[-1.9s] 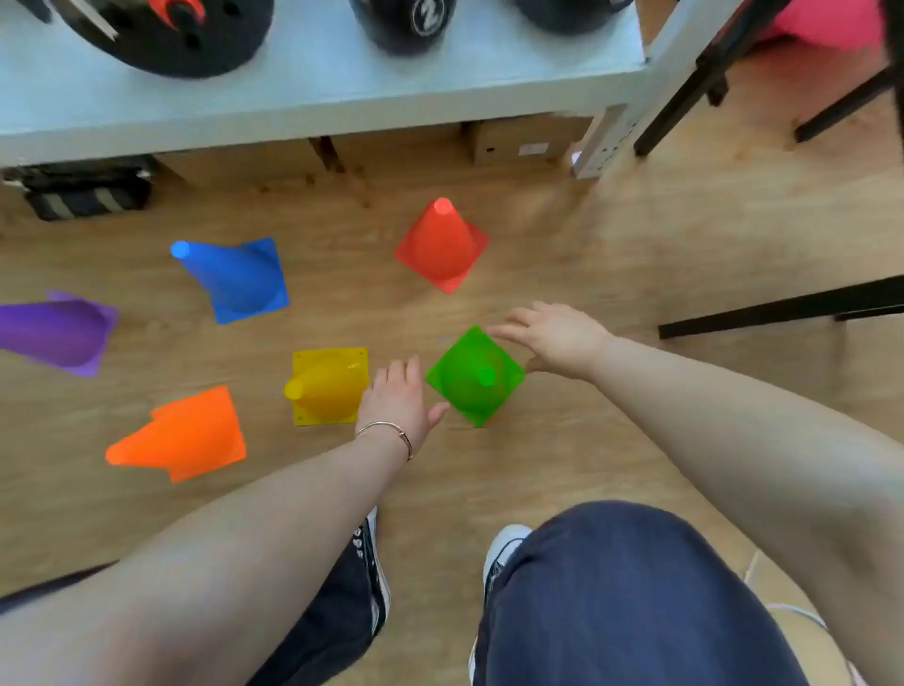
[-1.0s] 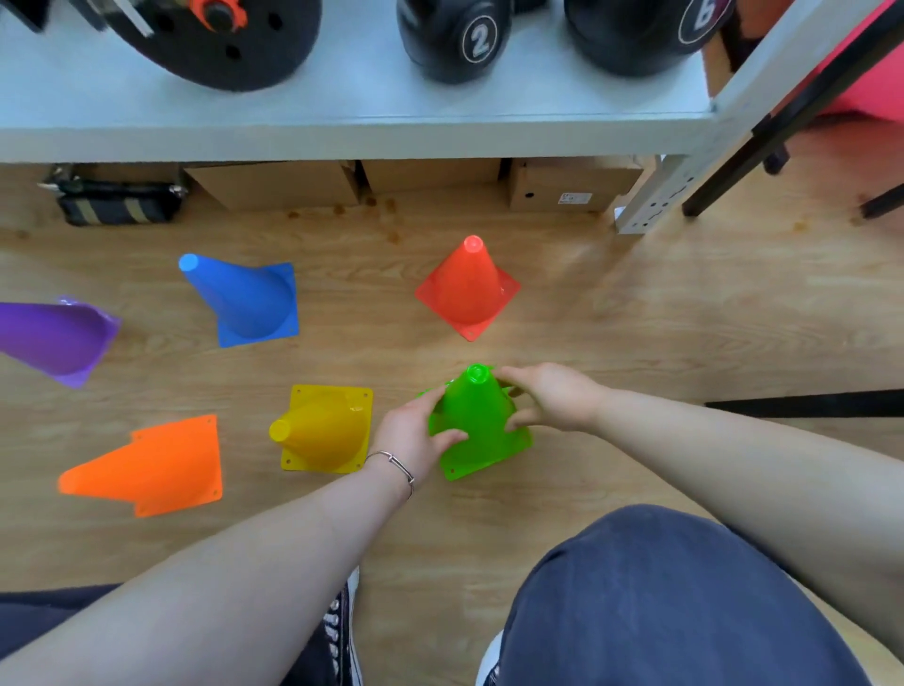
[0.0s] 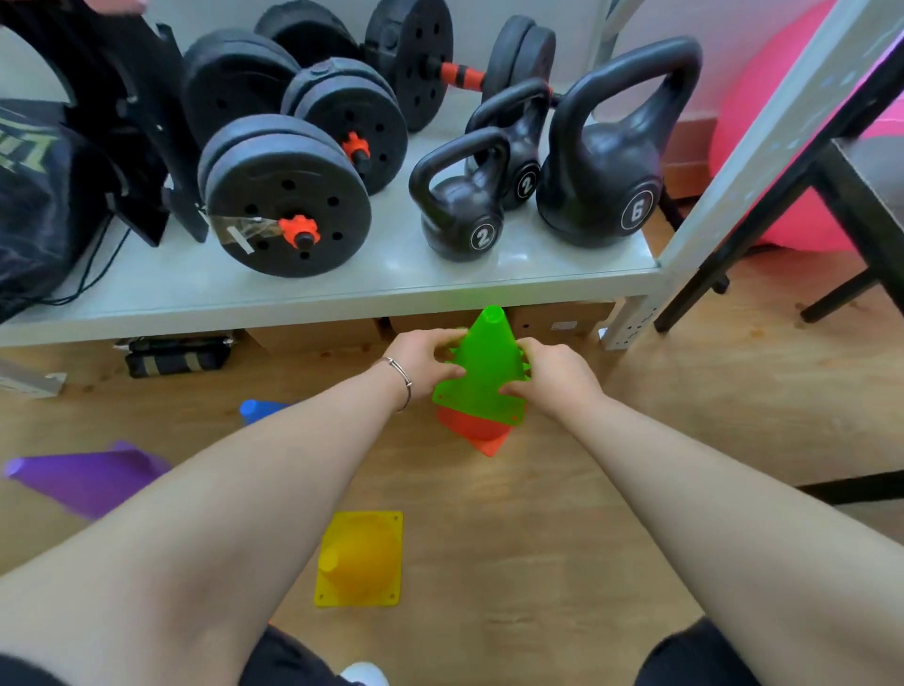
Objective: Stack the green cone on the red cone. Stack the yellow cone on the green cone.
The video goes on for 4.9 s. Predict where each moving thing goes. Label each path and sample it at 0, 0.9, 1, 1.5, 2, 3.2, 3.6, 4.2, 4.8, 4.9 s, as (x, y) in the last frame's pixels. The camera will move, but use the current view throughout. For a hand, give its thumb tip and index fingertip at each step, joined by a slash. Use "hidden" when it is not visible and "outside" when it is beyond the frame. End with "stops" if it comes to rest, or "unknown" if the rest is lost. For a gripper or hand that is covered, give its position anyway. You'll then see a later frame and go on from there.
green plastic cone: (484, 368) (481, 399) (483, 400) (490, 427) (487, 432) (475, 456) stops
yellow plastic cone: (357, 559) (357, 559) (357, 559) (357, 559) (357, 559) (357, 559) (357, 559) (358, 556) (372, 459) (385, 434)
left hand: (462, 374)/(467, 331) (458, 406)/(470, 374) (462, 407)/(472, 374) (476, 441)/(473, 404) (472, 443)/(467, 412) (291, 476)/(259, 431) (297, 567)/(275, 522) (349, 585)/(320, 550) (358, 482)/(337, 437) (368, 457)/(346, 411)
right hand: (499, 390)/(518, 348) (487, 414)/(512, 405) (486, 417)/(512, 406) (503, 445)/(514, 405) (504, 443)/(508, 405) (410, 416)/(402, 365) (373, 534)/(354, 487) (382, 559)/(363, 507) (399, 472)/(386, 415) (412, 450)/(399, 392)

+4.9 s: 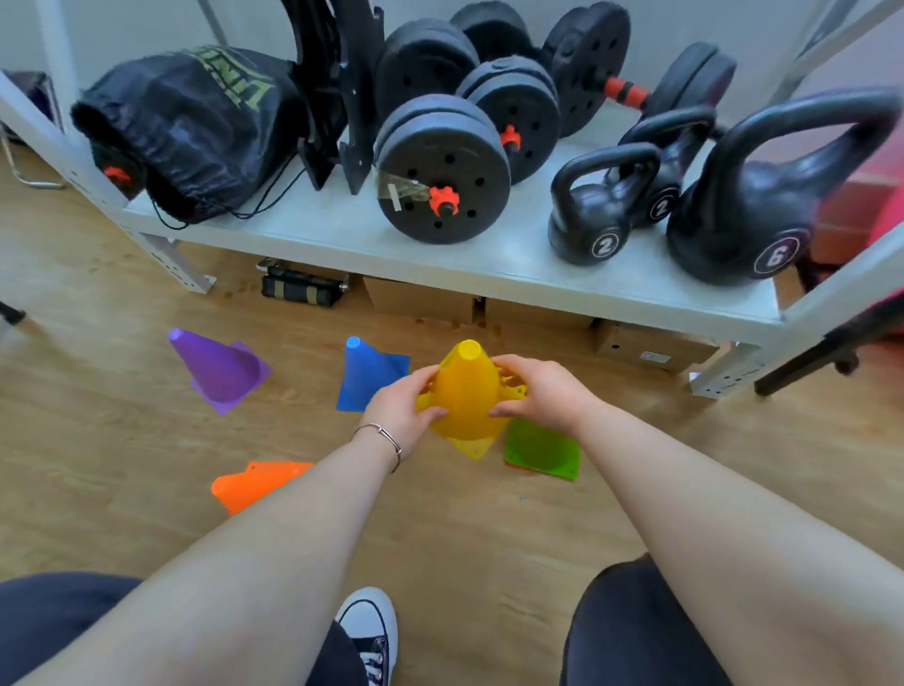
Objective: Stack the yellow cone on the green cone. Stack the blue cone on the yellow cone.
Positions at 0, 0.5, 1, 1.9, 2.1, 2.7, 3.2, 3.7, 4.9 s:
yellow plastic cone: (468, 395) (559, 387) (551, 418) (547, 433) (549, 433) (530, 429) stops
blue plastic cone: (370, 375) (370, 375) (370, 375) (370, 375) (370, 375) (370, 375) (370, 375) (370, 375) (408, 367)
left hand: (447, 410)/(438, 366) (529, 387)/(533, 354) (529, 420)/(538, 387) (529, 431)/(533, 406) (533, 430)/(534, 401) (483, 369)/(467, 317) (349, 373)/(320, 325) (330, 376)/(316, 337) (391, 384)/(378, 353)
right hand: (488, 416)/(488, 364) (577, 405)/(580, 351) (565, 428)/(568, 379) (554, 448)/(570, 405) (559, 442)/(577, 396) (560, 389)/(589, 332) (469, 363)/(488, 309) (398, 374)/(404, 336) (421, 390)/(425, 338)

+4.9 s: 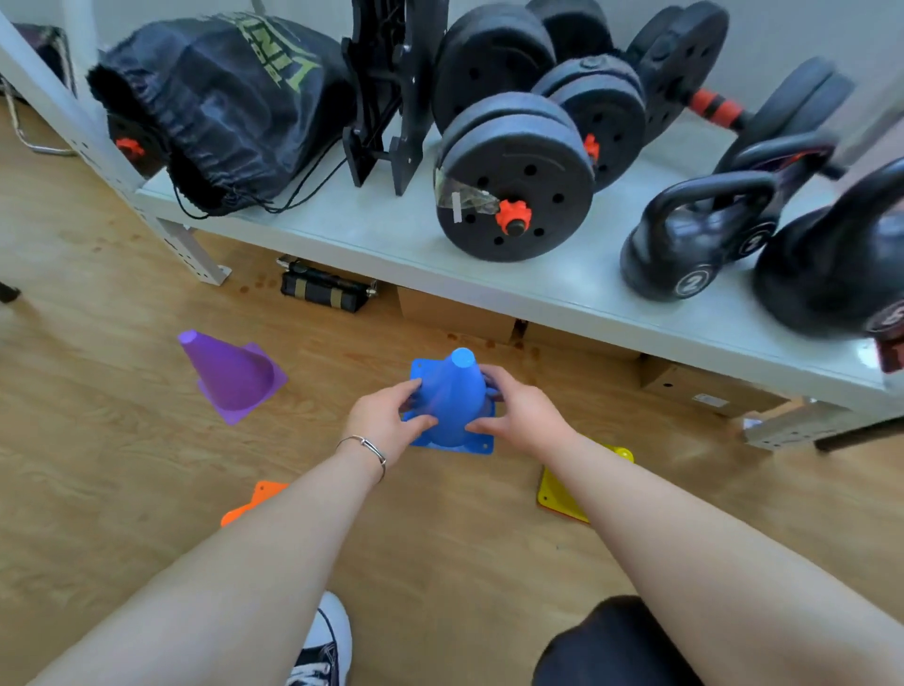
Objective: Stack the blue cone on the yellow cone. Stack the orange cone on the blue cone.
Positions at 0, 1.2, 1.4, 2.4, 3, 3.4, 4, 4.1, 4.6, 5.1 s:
blue plastic cone: (453, 402) (609, 473) (601, 477) (586, 483) stops
orange plastic cone: (254, 499) (254, 499) (254, 499) (254, 499) (254, 499) (277, 527) (292, 521) (300, 508) (424, 433) (577, 414)
left hand: (433, 419)/(418, 380) (594, 481)/(587, 442) (586, 484)/(580, 448) (454, 421)/(444, 360) (170, 504)/(168, 458) (230, 556)/(234, 506) (253, 552)/(253, 511) (266, 541)/(264, 498) (396, 455)/(388, 415) (564, 438)/(553, 389)
right hand: (467, 429)/(473, 368) (621, 498)/(632, 447) (612, 504)/(624, 457) (554, 408)/(564, 348) (335, 471)/(326, 418) (289, 549)/(297, 489) (301, 547)/(307, 484) (312, 535)/(318, 472) (445, 450)/(437, 397) (619, 447)/(617, 379)

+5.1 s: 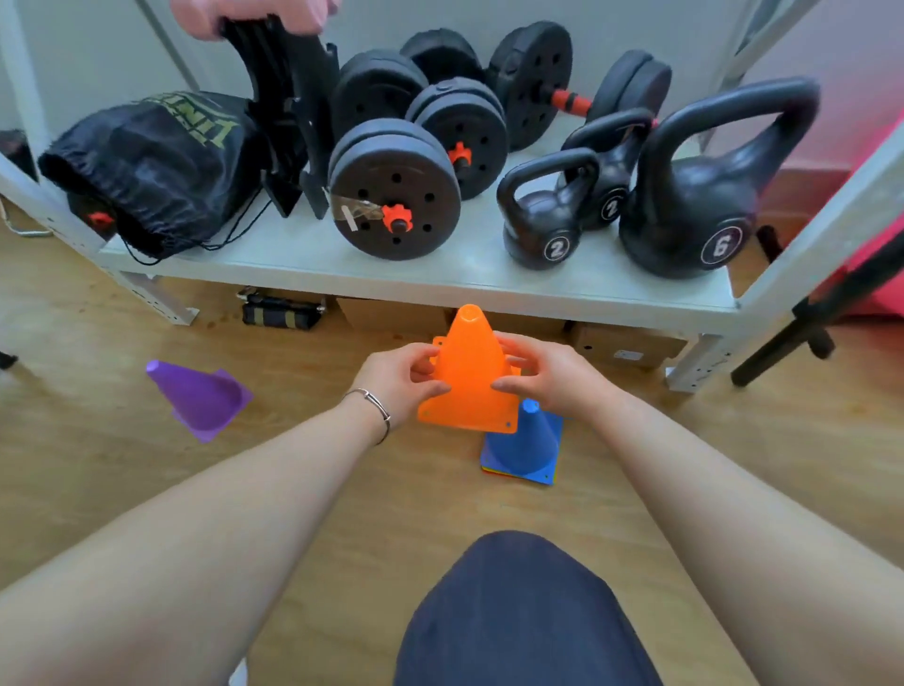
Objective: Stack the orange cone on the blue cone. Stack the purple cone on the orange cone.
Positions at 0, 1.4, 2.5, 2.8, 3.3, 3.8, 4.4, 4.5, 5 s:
orange plastic cone: (470, 372) (522, 439) (529, 431) stops
purple plastic cone: (201, 397) (201, 397) (201, 397) (201, 397) (201, 397) (210, 400) (241, 414) (252, 416) (307, 445)
left hand: (448, 388)/(440, 351) (502, 440)/(502, 419) (326, 306)/(321, 283) (218, 338)/(210, 303) (143, 423)/(116, 383) (187, 418)/(175, 402) (221, 431)/(214, 404) (231, 435)/(227, 406) (280, 460)/(292, 424)
right hand: (493, 388)/(492, 335) (540, 452)/(545, 408) (382, 335)/(403, 290) (278, 345)/(288, 298) (207, 382)/(213, 336) (218, 394)/(218, 368) (250, 416)/(248, 393) (257, 421)/(260, 395) (311, 445)/(310, 414)

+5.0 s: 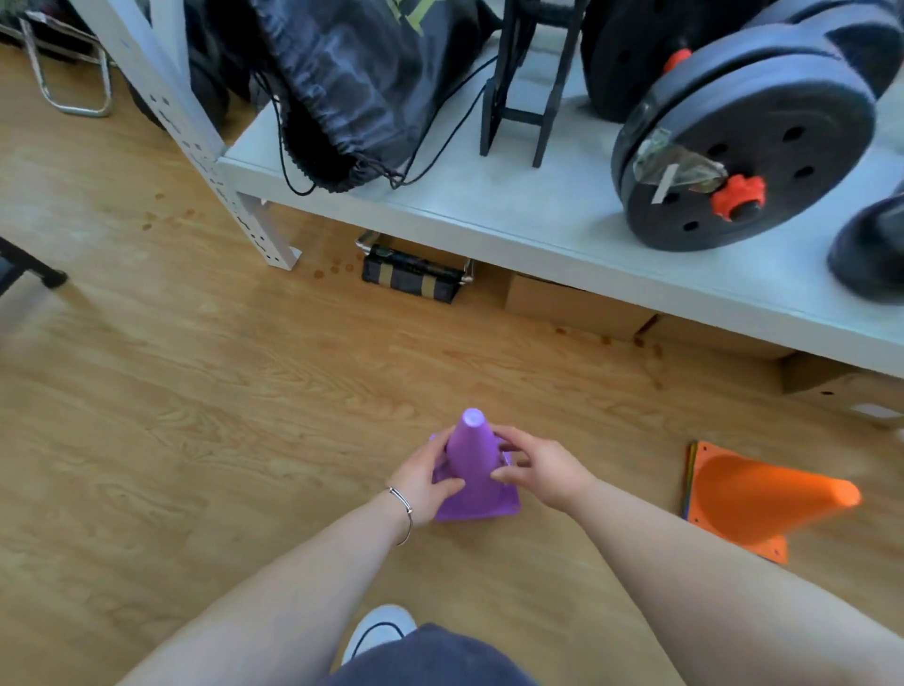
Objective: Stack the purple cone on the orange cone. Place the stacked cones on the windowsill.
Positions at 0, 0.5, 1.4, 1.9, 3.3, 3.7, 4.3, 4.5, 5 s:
orange plastic cone: (759, 499) (759, 499) (759, 499) (759, 499) (727, 547) (705, 553) outside hidden hidden
purple plastic cone: (473, 468) (483, 480) (753, 405) (879, 489) (748, 499) (724, 502) outside hidden hidden
left hand: (448, 488)/(457, 438) (462, 518)/(455, 462) (716, 444)/(727, 369) (841, 520)/(857, 446) (707, 484)/(697, 464) (689, 485)/(677, 494) outside unknown
right hand: (497, 479)/(487, 432) (504, 513)/(510, 452) (786, 456)/(780, 376) (903, 539)/outside (808, 523)/(788, 496) (766, 521)/(750, 525) outside unknown

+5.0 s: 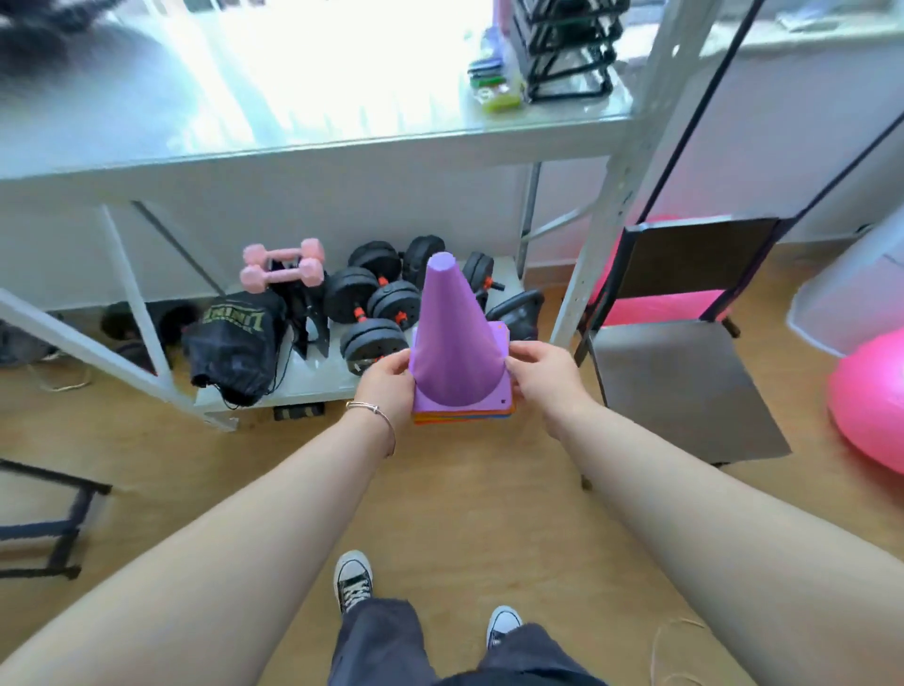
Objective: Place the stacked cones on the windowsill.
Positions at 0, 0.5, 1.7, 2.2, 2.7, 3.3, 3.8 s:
red plastic cone: hidden (416, 342) (336, 169) (369, 83) (372, 58) (357, 30) (353, 26)
orange plastic cone: (460, 416) (418, 333) (333, 159) (367, 73) (370, 46) (355, 20) (351, 16)
purple plastic cone: (458, 344) (405, 237) (318, 67) outside outside outside outside
left hand: (417, 380)/(441, 359) (338, 260)/(343, 278) (273, 113)/(298, 118) (309, 40)/(324, 36) (328, 20)/(332, 15) (323, 16)/(336, 8) (319, 1)/(331, 6)
right hand: (502, 364)/(488, 354) (466, 268)/(450, 257) (370, 97)/(354, 106) (402, 38)/(381, 25) (400, 20)/(396, 25) (386, 10)/(379, 16) (389, 11)/(378, 12)

